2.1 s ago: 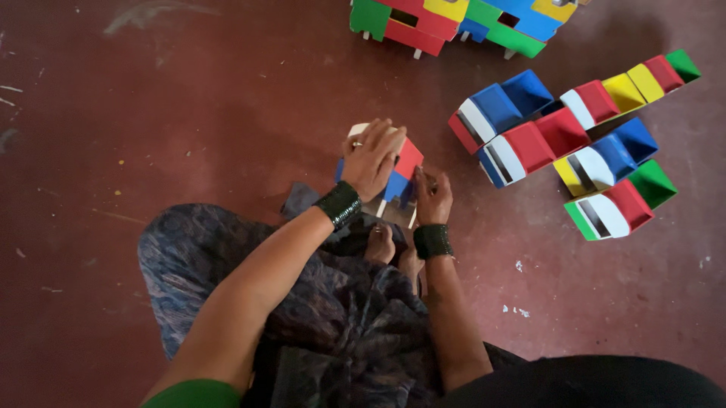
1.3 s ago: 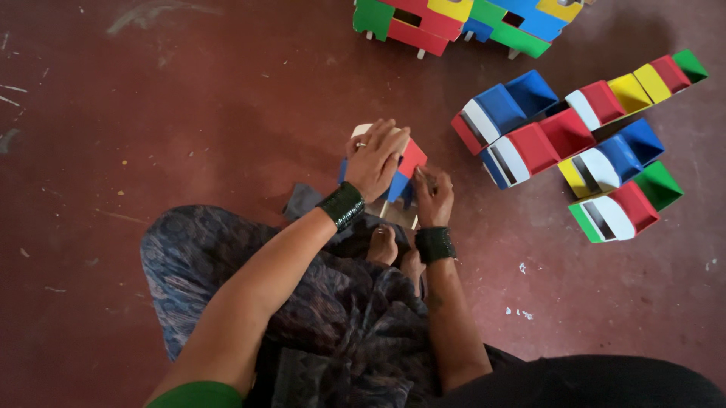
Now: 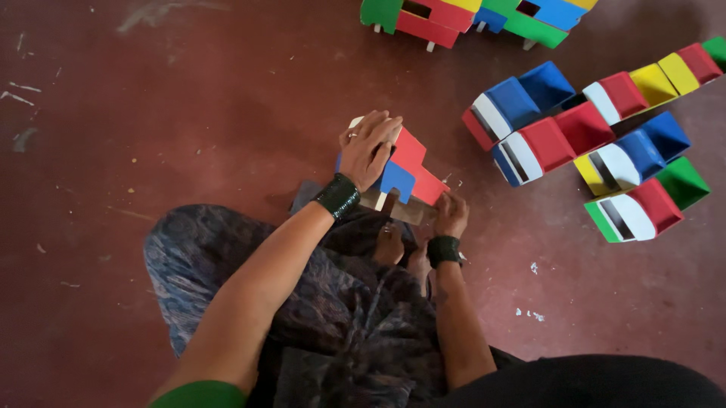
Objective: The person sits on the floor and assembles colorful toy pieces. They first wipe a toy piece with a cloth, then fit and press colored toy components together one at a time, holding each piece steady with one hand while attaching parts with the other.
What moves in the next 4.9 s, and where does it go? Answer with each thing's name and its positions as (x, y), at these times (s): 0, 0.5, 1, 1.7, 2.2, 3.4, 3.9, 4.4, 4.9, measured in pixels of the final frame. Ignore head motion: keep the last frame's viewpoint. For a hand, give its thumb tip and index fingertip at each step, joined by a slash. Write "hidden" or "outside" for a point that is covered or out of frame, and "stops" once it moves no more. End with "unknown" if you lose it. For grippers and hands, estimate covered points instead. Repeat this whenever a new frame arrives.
small whitish wiping cloth: (442, 202) (437, 182) (446, 195) (415, 184) (428, 191) (447, 201) (437, 183) stops
right hand: (444, 188)/(449, 186) (430, 171)/(434, 168) (444, 182)/(449, 180) (403, 178)/(408, 171) (420, 183)/(422, 179) (442, 189)/(447, 187) (429, 176)/(432, 171) stops

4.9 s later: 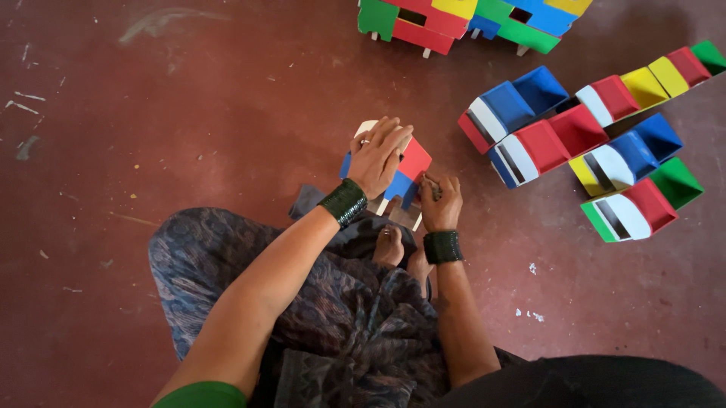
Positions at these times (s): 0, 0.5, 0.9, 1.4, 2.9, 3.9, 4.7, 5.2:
small whitish wiping cloth: (433, 188) (424, 195) (435, 190) (440, 188) (441, 181) (418, 186) (416, 185) (443, 181)
right hand: (425, 182)/(427, 174) (417, 189)/(421, 186) (429, 185)/(430, 180) (435, 182)/(440, 181) (442, 183)/(444, 170) (419, 192)/(425, 180) (415, 193)/(420, 179) (444, 184)/(451, 175)

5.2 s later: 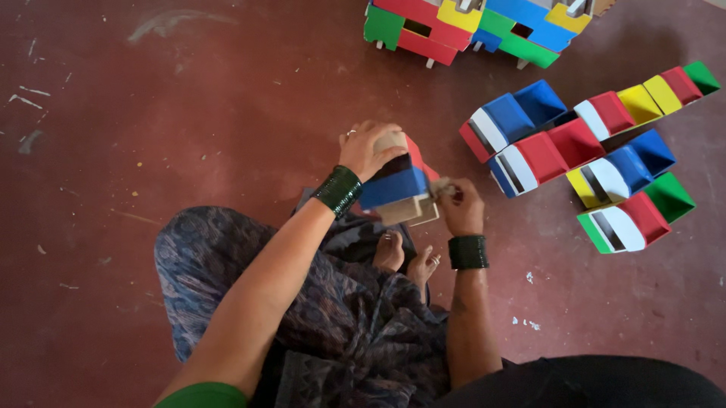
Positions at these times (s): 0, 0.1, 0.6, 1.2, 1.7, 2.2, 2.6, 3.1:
red and blue wooden toy truck: (398, 177) (400, 179) (408, 186) (412, 175) (407, 173) (406, 180) (387, 159) (379, 154)
small whitish wiping cloth: (442, 188) (455, 180) (433, 177) (392, 211) (405, 196) (423, 181) (375, 201) (435, 176)
left hand: (402, 152)/(395, 131) (406, 151)/(396, 131) (418, 154)/(402, 139) (412, 147)/(398, 136) (405, 141)/(391, 129) (412, 148)/(398, 132) (371, 124)/(358, 117) (354, 118)/(339, 116)
right hand: (443, 192)/(450, 182) (452, 184)/(460, 177) (439, 186)/(438, 172) (397, 215)/(387, 210) (414, 202)/(410, 190) (431, 191)/(423, 178) (381, 208)/(373, 201) (433, 184)/(437, 173)

